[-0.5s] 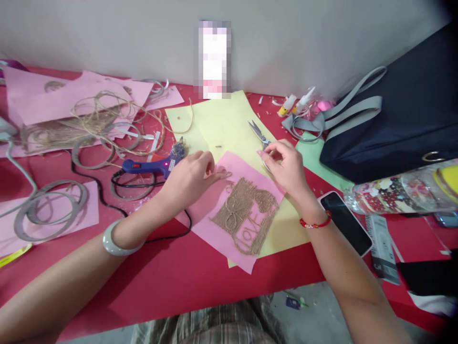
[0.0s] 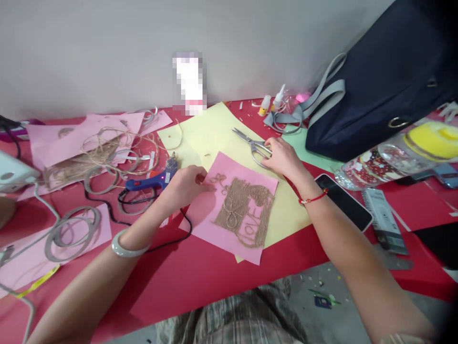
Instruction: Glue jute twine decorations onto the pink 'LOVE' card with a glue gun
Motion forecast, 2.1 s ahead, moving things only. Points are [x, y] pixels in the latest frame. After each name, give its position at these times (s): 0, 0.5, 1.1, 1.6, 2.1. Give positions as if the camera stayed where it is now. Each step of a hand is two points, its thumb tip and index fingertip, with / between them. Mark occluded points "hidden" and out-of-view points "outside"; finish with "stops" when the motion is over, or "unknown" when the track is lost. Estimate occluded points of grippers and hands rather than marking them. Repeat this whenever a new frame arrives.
silver scissors: [253, 145] [287, 130] [283, 118] [302, 112] [293, 117]
pink LOVE card with jute twine decorations: [236, 206] [242, 199] [247, 200] stops
left hand: [214, 188]/[205, 183] [238, 167]/[225, 173] [118, 95]/[115, 108] [138, 137]/[138, 122] [126, 146]/[126, 135]
right hand: [264, 158]/[263, 147] [269, 126]/[280, 134] [271, 127]/[285, 133] [292, 115]/[285, 128] [283, 123]/[284, 132]

